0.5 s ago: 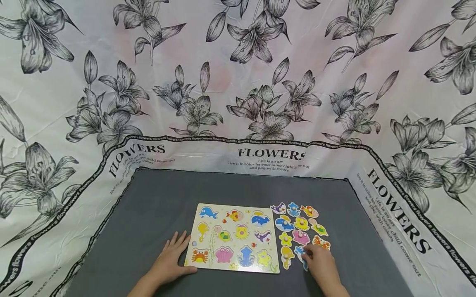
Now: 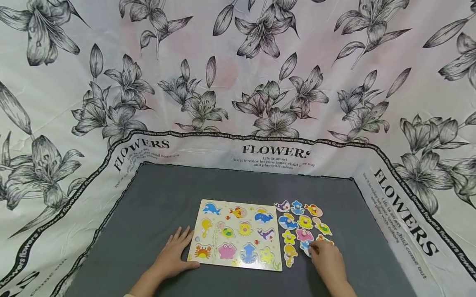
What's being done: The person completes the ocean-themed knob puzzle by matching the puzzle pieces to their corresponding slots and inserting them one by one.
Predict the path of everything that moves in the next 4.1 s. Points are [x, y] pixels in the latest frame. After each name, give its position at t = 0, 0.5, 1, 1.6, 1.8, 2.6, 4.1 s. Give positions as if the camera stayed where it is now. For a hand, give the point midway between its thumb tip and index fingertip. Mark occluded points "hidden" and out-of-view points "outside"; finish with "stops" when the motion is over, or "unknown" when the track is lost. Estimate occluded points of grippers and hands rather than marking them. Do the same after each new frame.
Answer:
blue dolphin puzzle piece: [306, 247] [292, 229] [282, 223] [270, 218] [265, 216] [244, 208] [211, 206]
right hand: [312, 246] [295, 230] [285, 224] [275, 219] [271, 217] [249, 209] [217, 202]

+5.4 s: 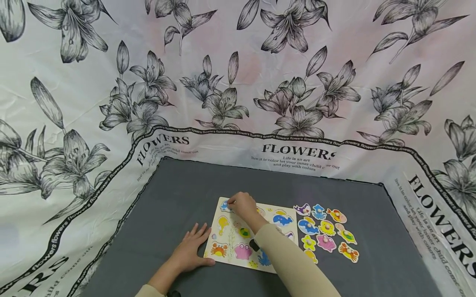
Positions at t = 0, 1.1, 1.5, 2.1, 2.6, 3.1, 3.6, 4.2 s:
right hand: [231, 204] [232, 201] [243, 201] [263, 198] [278, 197] [303, 193] [326, 198] [340, 207]

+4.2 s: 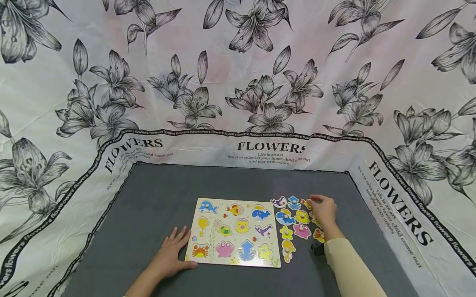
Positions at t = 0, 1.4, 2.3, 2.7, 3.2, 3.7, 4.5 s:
orange fish puzzle piece: [306, 204] [287, 192] [235, 205] stops
blue whale puzzle piece: [285, 218] [285, 218] [285, 218] [285, 218] [285, 218] [285, 218] [268, 211]
right hand: [312, 197] [292, 189] [241, 202] [236, 207] [247, 202] [282, 207] [273, 207]

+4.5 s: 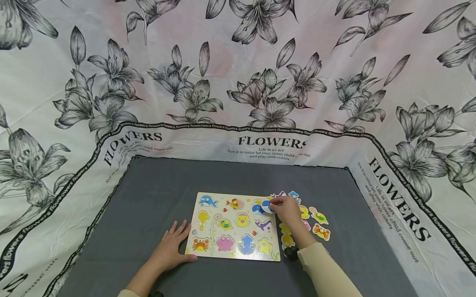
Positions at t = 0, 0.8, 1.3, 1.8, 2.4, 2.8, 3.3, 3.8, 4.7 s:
blue whale puzzle piece: [269, 206] [259, 207] stops
yellow seahorse puzzle piece: [287, 241] [287, 241] [287, 241] [287, 241] [287, 241] [285, 243] [281, 235] [225, 217] [202, 220]
right hand: [273, 203] [262, 206] [262, 206] [273, 200] [292, 230] [288, 242] [282, 233] [228, 213] [204, 217]

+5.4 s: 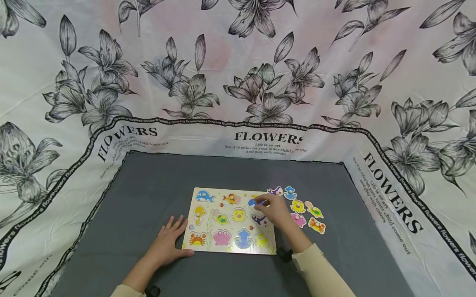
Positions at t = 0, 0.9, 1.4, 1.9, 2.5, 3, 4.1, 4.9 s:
green turtle puzzle piece: [315, 210] [313, 209] [282, 199] [222, 215] stops
round yellow fish puzzle piece: [297, 206] [297, 206] [297, 206] [297, 206] [297, 206] [297, 206] [290, 203] [237, 215]
right hand: [258, 203] [316, 207] [283, 199] [228, 213] [222, 218] [260, 196] [292, 200] [241, 213]

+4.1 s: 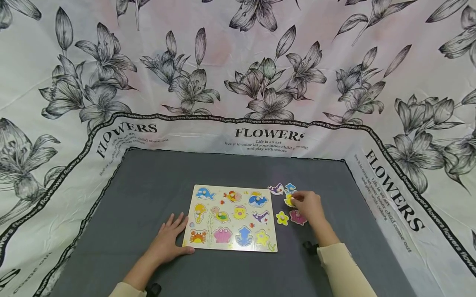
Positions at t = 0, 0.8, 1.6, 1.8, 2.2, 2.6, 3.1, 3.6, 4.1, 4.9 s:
round yellow fish puzzle piece: [291, 200] [238, 213] stops
purple shark puzzle piece: [276, 190] [276, 190] [276, 190] [276, 190] [276, 190] [276, 190] [276, 190] [276, 190] [275, 190] [272, 199]
right hand: [293, 198] [242, 211] [274, 201] [284, 202] [295, 202] [298, 199] [297, 199] [290, 189] [280, 188] [274, 198]

